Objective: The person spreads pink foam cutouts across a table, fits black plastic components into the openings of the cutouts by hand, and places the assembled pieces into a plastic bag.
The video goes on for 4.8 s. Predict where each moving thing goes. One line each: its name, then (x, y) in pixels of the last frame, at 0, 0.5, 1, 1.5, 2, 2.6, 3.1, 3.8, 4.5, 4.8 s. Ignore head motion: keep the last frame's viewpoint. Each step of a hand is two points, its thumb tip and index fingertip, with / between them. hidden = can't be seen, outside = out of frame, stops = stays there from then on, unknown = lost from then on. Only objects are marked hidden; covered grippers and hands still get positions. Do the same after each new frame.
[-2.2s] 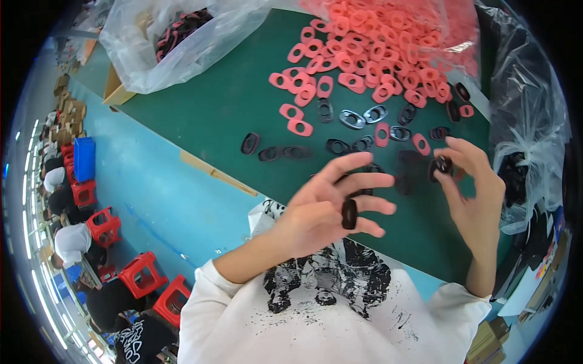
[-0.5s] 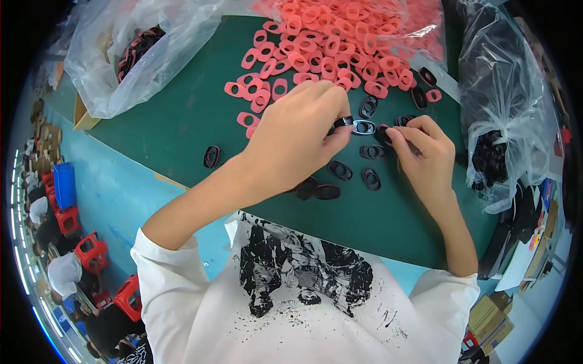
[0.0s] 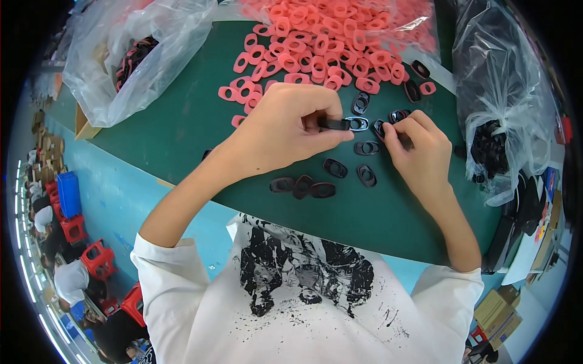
handful of assembled black and pink pieces: (231, 166) (231, 166) (231, 166) (231, 166) (231, 166) (231, 166) (231, 166) (231, 166) (231, 166) (249, 165)
left hand: (334, 137)/(319, 126) (333, 144)/(330, 135) (326, 147)/(326, 138) (331, 149)/(332, 141) (320, 150)/(331, 137) (328, 160)/(337, 115) (354, 185)/(344, 120) (346, 173)/(329, 110) (268, 161)/(244, 114) (261, 184)/(247, 139)
right hand: (387, 127)/(398, 132) (385, 126)/(398, 135) (385, 128)/(398, 135) (383, 141)/(388, 131) (416, 126)/(421, 115) (381, 132)/(401, 78) (419, 86)/(433, 49) (412, 86)/(421, 54) (325, 170)/(333, 108) (391, 163)/(418, 122)

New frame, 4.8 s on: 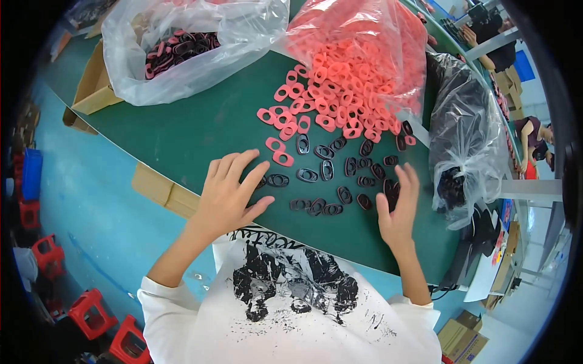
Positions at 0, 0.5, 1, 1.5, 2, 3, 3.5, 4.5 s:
handful of assembled black and pink pieces: (273, 181) (310, 195) (281, 133) (161, 18) hidden hidden hidden hidden
handful of assembled black and pink pieces: (391, 191) (361, 204) (370, 182) (195, 13) hidden hidden hidden hidden
left hand: (266, 202)/(267, 159) (308, 215)/(309, 199) (286, 151)/(278, 141) (178, 22)/(174, 23) (288, 212)/(292, 167) (282, 131)/(287, 124) (311, 185)/(327, 162) (331, 209)/(332, 201)
right hand: (377, 195)/(400, 165) (352, 212)/(364, 187) (363, 180)/(370, 176) outside/(203, 7) (351, 215)/(378, 165) (359, 136)/(357, 131) (358, 200)/(366, 175) (382, 154)/(384, 138)

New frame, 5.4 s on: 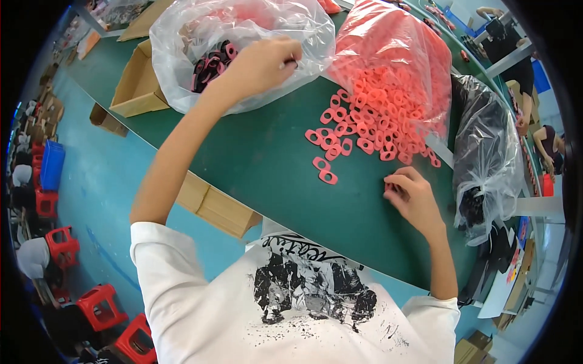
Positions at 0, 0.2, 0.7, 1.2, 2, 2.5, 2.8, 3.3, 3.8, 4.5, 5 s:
pile of pink foam cutouts: (364, 129) (364, 129) (374, 137) (387, 158) (382, 170) (380, 169) (382, 163) stops
pink foam cutout: hidden hidden hidden hidden hidden (382, 224) (380, 214) (374, 236) (380, 233) stops
left hand: (291, 65)/(291, 60) (232, 43)/(230, 36) (363, 160)/(373, 120) (366, 182)/(383, 145) (340, 218)/(354, 175) (340, 206)/(361, 180) (337, 196)/(349, 187) (334, 207)/(343, 194) (307, 197)/(317, 183) (315, 216)/(316, 211) (330, 185)/(330, 178)
right hand: (390, 192)/(391, 183) (367, 167)/(374, 168) (374, 151)/(387, 118) (376, 199)/(398, 160) (364, 242)/(375, 205) (382, 243)/(385, 230) (381, 229)/(387, 217) (377, 234)/(381, 226) (390, 196)/(391, 189) (412, 213)/(414, 202) (410, 208)/(409, 202)

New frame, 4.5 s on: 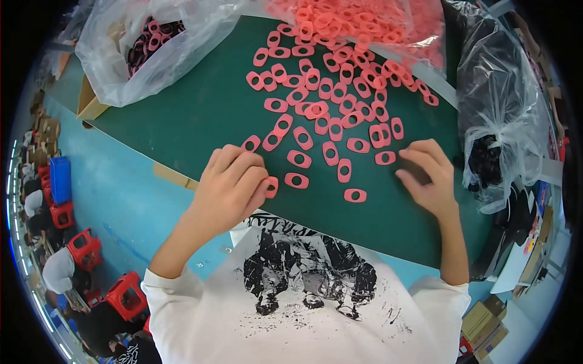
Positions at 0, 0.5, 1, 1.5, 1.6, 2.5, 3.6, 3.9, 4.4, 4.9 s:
left hand: (268, 179)/(264, 174) (281, 140)/(275, 131) (271, 128)/(276, 123) (359, 152)/(367, 139) (373, 151)/(380, 136) (330, 99)/(331, 90) (248, 113)/(250, 105) (235, 130)/(231, 127) (294, 135)/(307, 106) (309, 116)/(306, 110)
right hand: (406, 166)/(404, 152) (402, 160)/(397, 152) (371, 162)/(370, 149) (397, 149)/(398, 125) (396, 147)/(398, 124) (389, 144)/(392, 141) (351, 146)/(349, 140) (352, 132)/(354, 125) (367, 139)/(366, 132) (397, 113)/(396, 99)

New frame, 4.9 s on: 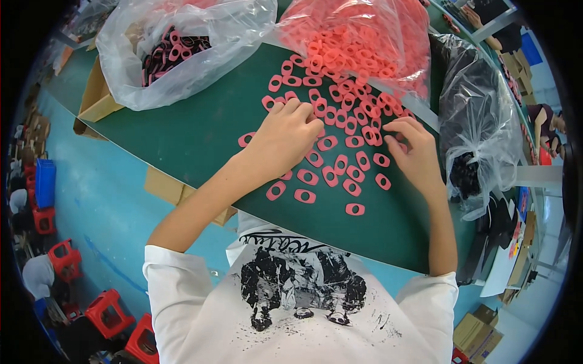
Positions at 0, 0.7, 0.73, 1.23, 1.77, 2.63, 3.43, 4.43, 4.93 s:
left hand: (314, 140)/(312, 135) (327, 130)/(321, 127) (328, 131)/(322, 127) (290, 136)/(295, 129) (303, 132)/(307, 129) (329, 134)/(339, 126) (319, 104)/(324, 96) (301, 107)/(299, 101) (317, 102)/(316, 93)
right hand: (388, 139)/(388, 127) (395, 140)/(398, 136) (393, 144)/(396, 139) (360, 134)/(366, 129) (378, 143)/(380, 135) (362, 147)/(365, 139) (379, 146)/(379, 140) (341, 137)/(348, 133) (360, 134)/(357, 127)

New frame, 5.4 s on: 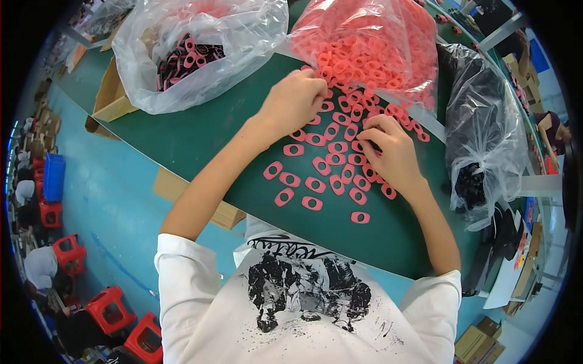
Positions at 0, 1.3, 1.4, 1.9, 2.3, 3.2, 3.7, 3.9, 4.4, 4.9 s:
clear bag of black components: (483, 136) (483, 136) (483, 136) (483, 136) (484, 135) (487, 141) (481, 148) (483, 146) (481, 127) (484, 136)
left hand: (316, 96)/(317, 93) (282, 119)/(284, 105) (284, 122)/(286, 106) (266, 98)/(262, 95) (297, 93)/(298, 88) (315, 90)/(315, 83) (319, 93)/(317, 88) (320, 89)/(316, 85) (449, 198)/(453, 190) (461, 184)/(475, 170)
right hand: (362, 141)/(363, 136) (361, 130)/(363, 125) (381, 125)/(383, 121) (449, 167)/(448, 165) (468, 194)/(467, 190) (474, 200)/(474, 195) (479, 212)/(479, 209) (467, 202)/(477, 192) (463, 164)/(478, 157) (463, 178)/(471, 172)

